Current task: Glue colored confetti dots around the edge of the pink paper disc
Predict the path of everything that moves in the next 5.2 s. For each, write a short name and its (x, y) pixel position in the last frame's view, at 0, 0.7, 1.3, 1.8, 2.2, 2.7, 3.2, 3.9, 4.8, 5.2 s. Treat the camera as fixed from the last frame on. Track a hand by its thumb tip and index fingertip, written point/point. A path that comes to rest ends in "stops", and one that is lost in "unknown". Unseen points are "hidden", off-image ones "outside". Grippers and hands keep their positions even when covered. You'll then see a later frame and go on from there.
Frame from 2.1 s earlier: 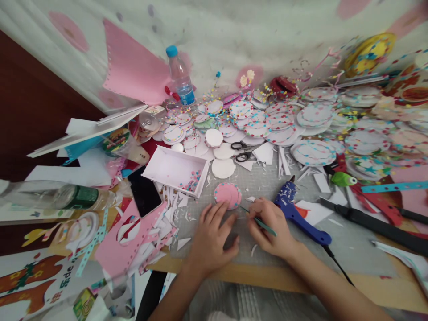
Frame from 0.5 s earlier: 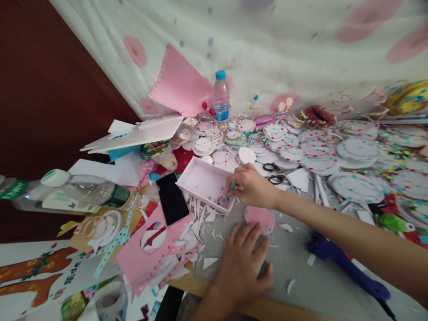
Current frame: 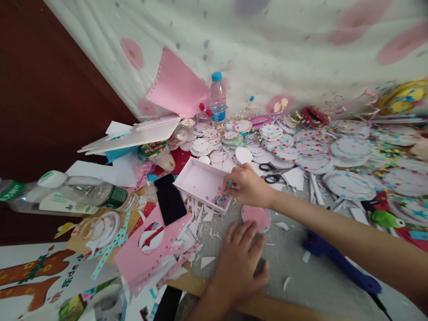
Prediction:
teal tweezers: (228, 187) (284, 181) (391, 288) (393, 284) (384, 284) (316, 287) (266, 275) (271, 269) stops
blue hot glue gun: (330, 254) (330, 254) (330, 254) (330, 254) (330, 254) (330, 254) (330, 244) (377, 258) (343, 262) (342, 262)
tiny confetti dot: hidden (249, 194) (317, 269) (327, 271) (318, 272) (292, 250) (258, 231) (272, 233) (279, 239) (280, 239)
left hand: (270, 265)/(267, 239) (256, 256)/(264, 244) (317, 277)/(328, 275) (321, 274)/(332, 284) (315, 275)/(327, 290) (315, 269)/(327, 288) (266, 246)/(267, 268) (274, 247)/(274, 265) (280, 250)/(279, 269) (279, 250)/(279, 269)
right hand: (228, 190)/(224, 191) (276, 183)/(277, 180) (377, 284)/(383, 286) (384, 281)/(378, 276) (371, 283)/(373, 279) (350, 319)/(326, 309) (326, 256)/(333, 237) (397, 275)/(356, 267) (327, 272)/(331, 286) (325, 272)/(331, 288)

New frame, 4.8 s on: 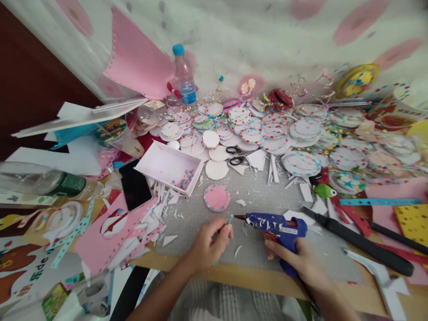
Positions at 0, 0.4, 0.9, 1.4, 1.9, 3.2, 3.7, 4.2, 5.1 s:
teal tweezers: (223, 241) (222, 241) (223, 240) (225, 254) (235, 255) (243, 227) (242, 227) (276, 176) (186, 165)
blue hot glue gun: (280, 230) (279, 230) (278, 230) (294, 213) (291, 217) stops
tiny confetti dot: (231, 216) (232, 216) (232, 215) (223, 216) (228, 217) (227, 204) (226, 203) hidden hidden
left hand: (229, 225)/(228, 241) (229, 225)/(228, 242) (229, 225)/(228, 242) (227, 226)/(232, 242) (234, 220)/(239, 236) (223, 242)/(229, 219) (222, 241)/(229, 219) (223, 248)/(230, 222) (227, 250)/(228, 222)
right hand: (264, 239)/(269, 250) (264, 240)/(269, 252) (263, 239)/(268, 250) (290, 222)/(301, 213) (238, 252)/(233, 260) (236, 222)/(239, 229) (236, 222)/(240, 230) (261, 180)/(262, 176) (183, 171)/(184, 169)

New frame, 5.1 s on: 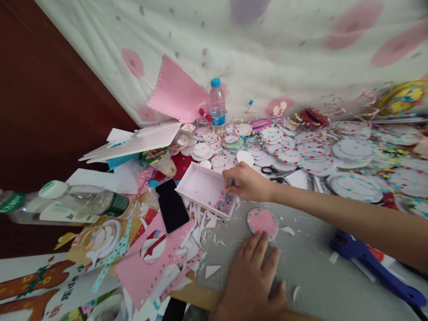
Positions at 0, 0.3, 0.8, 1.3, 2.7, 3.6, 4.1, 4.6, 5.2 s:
teal tweezers: (229, 185) (231, 182) (345, 210) (408, 288) (333, 295) (279, 286) (284, 280) stops
blue hot glue gun: (364, 259) (364, 259) (364, 259) (364, 259) (364, 259) outside (347, 262) (342, 264) (343, 264)
tiny confetti dot: hidden hidden (289, 219) (324, 271) (297, 250) (270, 240) (281, 243) (284, 244) (284, 244)
right hand: (226, 192)/(227, 190) (227, 187)/(229, 186) (337, 206)/(354, 209) (412, 284)/outside unknown

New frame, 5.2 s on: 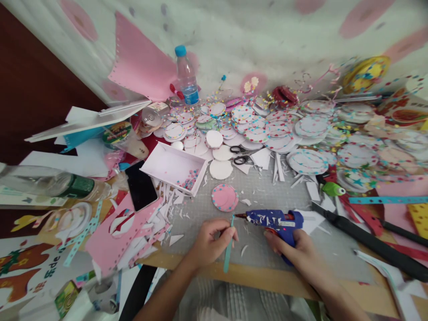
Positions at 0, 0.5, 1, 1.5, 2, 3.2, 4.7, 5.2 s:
teal tweezers: (229, 243) (229, 242) (232, 248) (252, 241) (256, 223) (253, 220) (191, 174) (189, 167)
blue hot glue gun: (278, 226) (287, 230) (292, 214) stops
tiny confetti dot: (233, 214) (232, 213) (223, 214) (236, 211) (239, 200) (236, 197) hidden hidden
left hand: (235, 226)/(236, 245) (235, 226)/(236, 244) (229, 220)/(238, 233) (237, 214)/(248, 223) (231, 238)/(240, 218) (231, 239)/(238, 217) (237, 248)/(237, 221) (235, 246)/(237, 220)
right hand: (267, 231)/(277, 248) (279, 237)/(280, 242) (286, 229)/(296, 209) (249, 232)/(254, 253) (249, 217)/(258, 226) (246, 215)/(250, 222) (191, 175)/(188, 177) (186, 167)/(190, 169)

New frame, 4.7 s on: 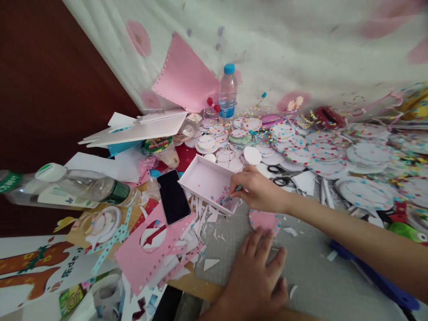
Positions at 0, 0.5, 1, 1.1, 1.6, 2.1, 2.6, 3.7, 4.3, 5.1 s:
teal tweezers: (235, 191) (237, 185) (358, 225) (378, 247) (386, 272) (396, 286) (324, 288) (287, 279) stops
blue hot glue gun: (364, 269) (364, 269) (364, 269) (364, 269) (364, 269) (364, 269) (364, 269) (399, 275) (346, 268) (346, 268)
tiny confetti dot: hidden hidden (301, 226) (314, 243) (320, 260) (320, 267) (299, 252) (284, 239) (285, 241) (286, 243)
left hand: (289, 287)/(286, 251) (287, 284)/(286, 251) (273, 251)/(283, 247) (289, 253)/(299, 251) (321, 267)/(324, 271) (322, 270)/(326, 280) (334, 276)/(339, 297) (291, 259)/(290, 280) stops
right hand: (235, 192)/(233, 195) (234, 184)/(237, 186) (354, 220)/(355, 222) (375, 242)/(376, 244) (390, 269)/(389, 269) (393, 278)/(401, 286) outside/(324, 318) (378, 286)/(363, 275) (328, 273)/(335, 288) (328, 275)/(334, 287)

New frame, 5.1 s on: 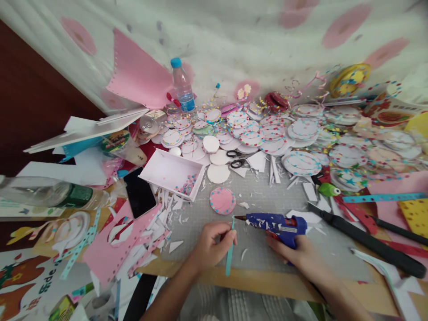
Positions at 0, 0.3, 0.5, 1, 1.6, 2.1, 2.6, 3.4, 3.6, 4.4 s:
teal tweezers: (230, 246) (230, 246) (230, 246) (231, 248) (250, 248) (264, 225) (256, 226) stops
blue hot glue gun: (280, 228) (280, 228) (280, 228) (305, 218) (294, 208) stops
tiny confetti dot: (233, 217) (233, 217) (233, 217) (231, 215) (236, 211) (242, 202) (236, 202) stops
left hand: (234, 231)/(233, 248) (234, 231)/(233, 248) (234, 231)/(233, 248) (234, 230)/(235, 248) (246, 219)/(242, 241) (235, 242)/(240, 219) (225, 237)/(232, 216) stops
right hand: (265, 236)/(272, 246) (266, 236)/(273, 247) (266, 236)/(277, 251) (294, 227)/(299, 213) (248, 242)/(243, 249) (255, 218)/(264, 228) (248, 220)/(258, 231) stops

